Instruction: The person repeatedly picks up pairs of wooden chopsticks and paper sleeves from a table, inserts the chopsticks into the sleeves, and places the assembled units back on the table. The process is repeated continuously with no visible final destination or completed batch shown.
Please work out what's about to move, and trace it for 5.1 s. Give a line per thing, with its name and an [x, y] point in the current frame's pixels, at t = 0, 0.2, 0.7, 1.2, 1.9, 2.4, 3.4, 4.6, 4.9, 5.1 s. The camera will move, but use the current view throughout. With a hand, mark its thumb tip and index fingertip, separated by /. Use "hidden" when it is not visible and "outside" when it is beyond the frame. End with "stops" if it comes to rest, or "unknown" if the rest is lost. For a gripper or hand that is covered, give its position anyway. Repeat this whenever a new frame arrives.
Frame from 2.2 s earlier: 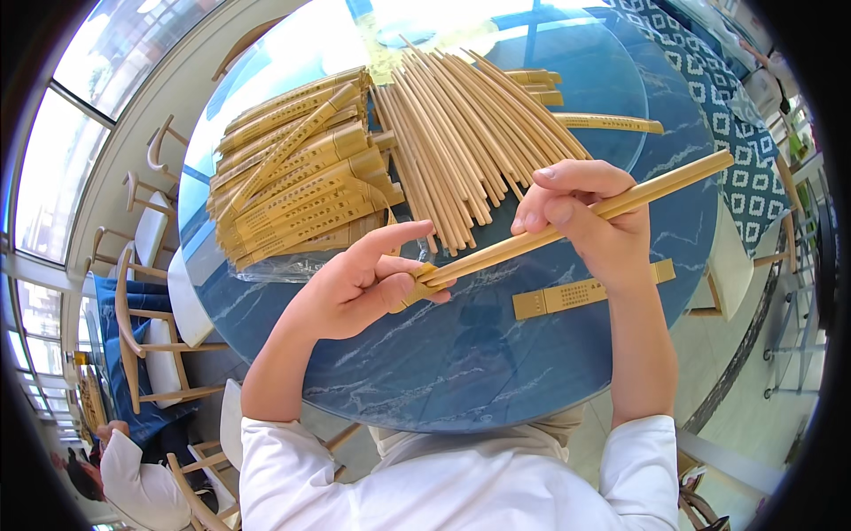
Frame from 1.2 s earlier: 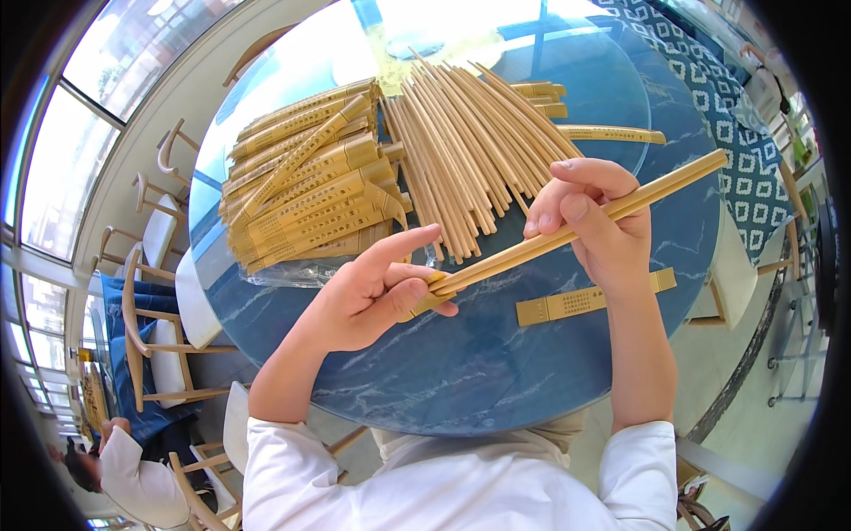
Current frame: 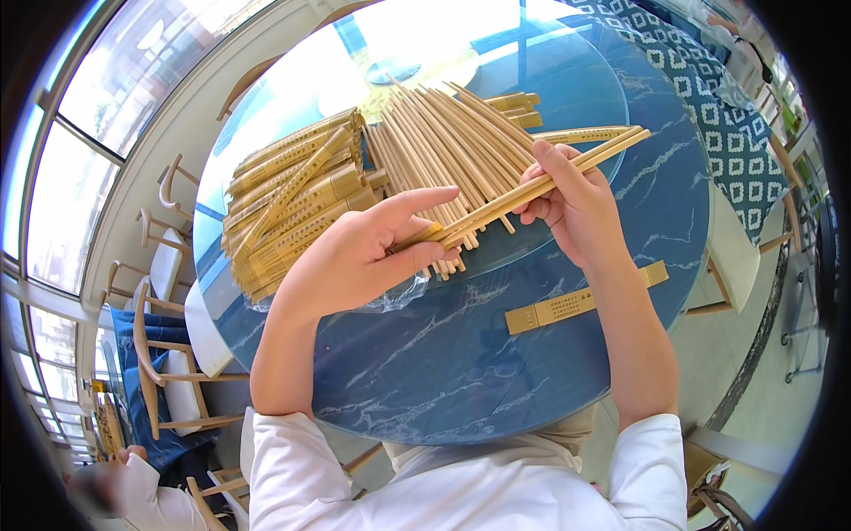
pair of wooden chopsticks: [543, 186] [540, 185] [558, 186] [573, 193] [569, 191] [555, 190] [557, 194] [551, 194] [546, 191] [552, 182]
gold paper chopstick sleeve: [410, 242] [411, 241] [407, 272] [397, 276] [401, 278] [395, 293] [390, 306] [404, 298] [395, 297] [432, 242]
left hand: [428, 252]/[451, 191] [427, 251]/[450, 197] [402, 246]/[440, 192] [413, 234]/[438, 176] [420, 238]/[448, 182] [434, 250]/[458, 187] [432, 273]/[450, 205] [442, 249]/[468, 206] [436, 253]/[450, 220] [424, 247]/[425, 238]
right hand: [542, 139]/[534, 167] [544, 140]/[538, 169] [567, 139]/[557, 168] [610, 137]/[581, 175] [597, 134]/[571, 176] [574, 136]/[556, 172] [547, 147]/[539, 183] [522, 163]/[512, 200] [516, 162]/[505, 204] [532, 146]/[521, 182]

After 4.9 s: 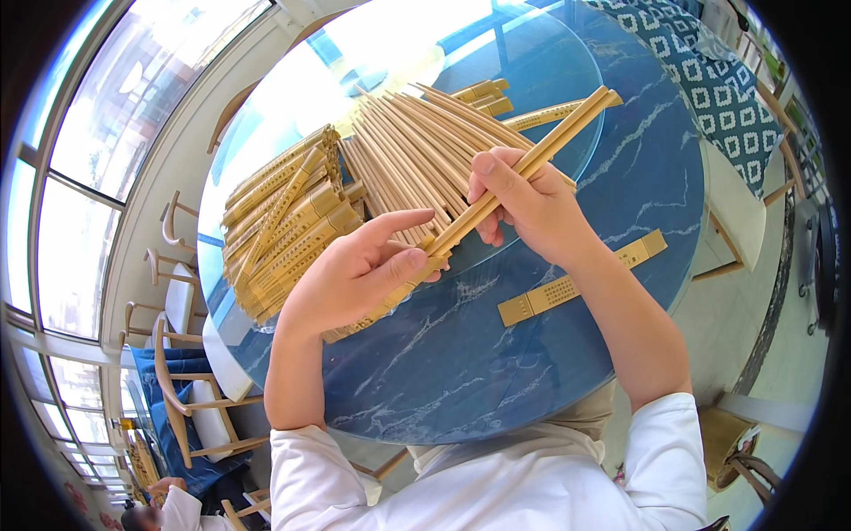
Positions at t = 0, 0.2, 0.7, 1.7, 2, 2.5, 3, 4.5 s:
gold paper chopstick sleeve: [383, 304] [409, 246] [433, 184] [431, 191] [424, 206] [427, 202] [428, 210] [475, 233]
left hand: [415, 256]/[428, 221] [401, 253]/[403, 243] [377, 223]/[369, 217] [399, 216]/[391, 214] [410, 219]/[399, 219] [408, 219]/[400, 219] [420, 223]/[412, 224] [445, 264]/[439, 256]
right hand: [475, 154]/[474, 198] [492, 135]/[488, 173] [567, 85]/[554, 114] [519, 131]/[486, 121] [486, 164]/[454, 152] [465, 173]/[462, 126] [448, 208]/[457, 142] [570, 108]/[560, 102]

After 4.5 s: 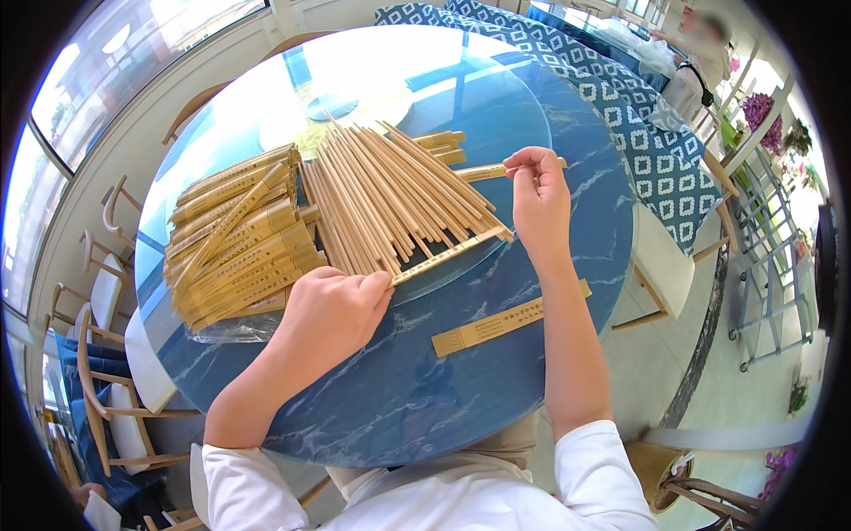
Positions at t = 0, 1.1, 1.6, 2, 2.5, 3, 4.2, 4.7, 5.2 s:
gold paper chopstick sleeve: [419, 268] [451, 341] stops
gold paper chopstick sleeve: hidden [266, 241] [257, 241] [268, 240] [281, 259] [249, 249] hidden hidden hidden
left hand: [386, 294]/[381, 286] [270, 258]/[265, 242] [258, 251]/[254, 236] [265, 247]/[262, 230] [291, 262]/[284, 251] [261, 249]/[251, 236] [303, 299]/[289, 299] [299, 293]/[291, 290] [298, 298]/[292, 287]
right hand: [518, 167]/[510, 161] [414, 248]/[422, 243] [411, 243]/[418, 240] [418, 243]/[420, 236] [547, 148]/[538, 149] [543, 151]/[535, 153] [381, 268]/[385, 263] [323, 299]/[318, 288] [326, 291]/[323, 290]

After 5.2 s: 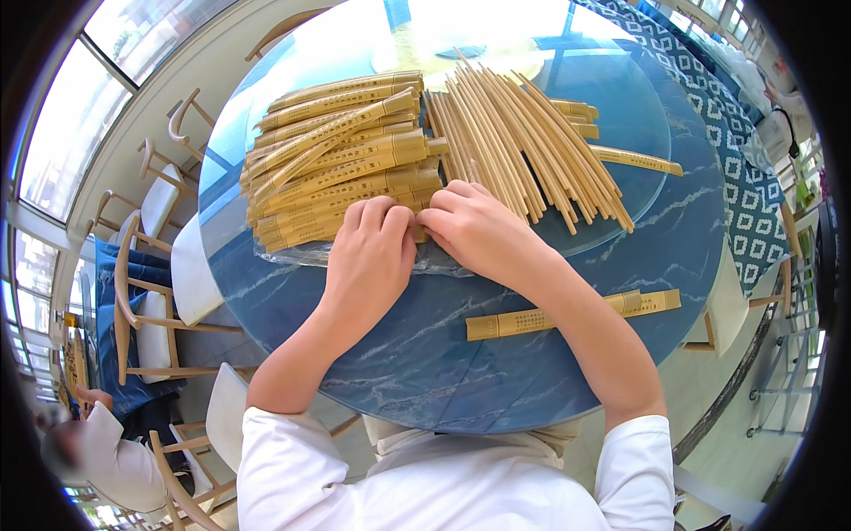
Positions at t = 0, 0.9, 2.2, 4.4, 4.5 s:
gold paper chopstick sleeve: hidden [415, 230] [492, 195] [467, 158] [464, 155]
left hand: [406, 233]/[404, 220] [403, 231]/[404, 214] [503, 201]/[501, 169] [479, 161]/[485, 155] [477, 158]/[483, 152]
right hand: [439, 232]/[435, 230] [427, 230]/[426, 226] [547, 169]/[543, 162] [573, 171]/[576, 175] [579, 169]/[580, 171]

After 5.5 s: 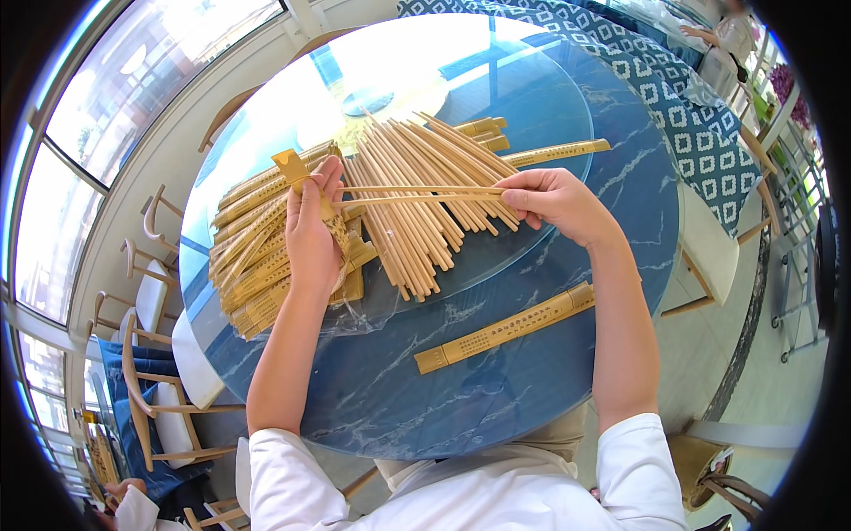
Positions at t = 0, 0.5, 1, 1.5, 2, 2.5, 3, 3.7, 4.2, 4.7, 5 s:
gold paper chopstick sleeve: [332, 223] [335, 223] [365, 198] [391, 238] [396, 268] [393, 271] [390, 272] [384, 279] [378, 283] [381, 284] [385, 286]
pair of wooden chopsticks: [432, 194] [435, 194] [509, 160] [530, 156] [536, 173] [541, 169] stops
left hand: [302, 178]/[319, 175] [310, 180]/[328, 177] [381, 203]/[387, 182] [403, 223]/[419, 226] [410, 225]/[422, 229] [409, 227]/[420, 228] [411, 228]/[425, 229] [411, 234]/[426, 233] stops
right hand: [502, 194]/[494, 192] [503, 182]/[490, 180] [525, 143]/[510, 149] [544, 135]/[530, 134] [506, 173]/[502, 167] [507, 168]/[503, 166] [536, 147]/[525, 147] [528, 157]/[517, 160] [521, 168]/[511, 166] [529, 161]/[517, 164] [528, 160]/[516, 163]

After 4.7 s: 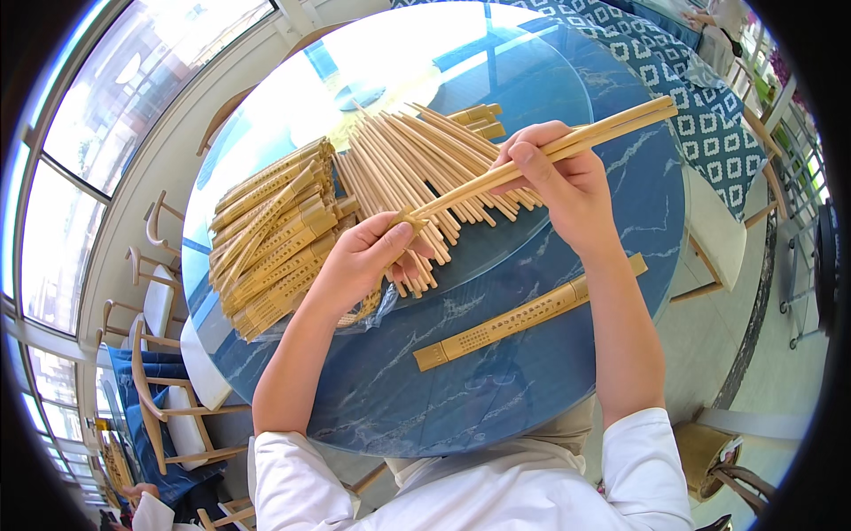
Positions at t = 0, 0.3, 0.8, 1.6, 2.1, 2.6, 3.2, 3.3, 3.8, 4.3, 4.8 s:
gold paper chopstick sleeve: [376, 281] [380, 283] [379, 282] [397, 248] [405, 267] [410, 262] [403, 265] [403, 266] [390, 307] [376, 315] [375, 322]
pair of wooden chopsticks: [540, 155] [537, 155] [536, 160] [527, 161] [522, 163] [538, 164] [521, 170] [517, 171] [502, 179] [524, 167] [504, 178]
left hand: [405, 224]/[419, 230] [404, 223]/[422, 229] [400, 222]/[425, 227] [417, 250]/[430, 218] [405, 243]/[431, 213] [407, 245]/[429, 208] [427, 275]/[441, 222] [428, 275]/[442, 225] [422, 262]/[444, 233] [422, 265]/[439, 221] [433, 280]/[446, 233]
right hand: [520, 148]/[508, 152] [519, 148]/[507, 151] [525, 145]/[511, 151] [518, 135]/[508, 152] [521, 133]/[510, 151] [517, 147]/[508, 161] [508, 146]/[501, 162] [506, 146]/[499, 160] [496, 147]/[490, 164] [508, 145]/[502, 160] [494, 149]/[491, 165]

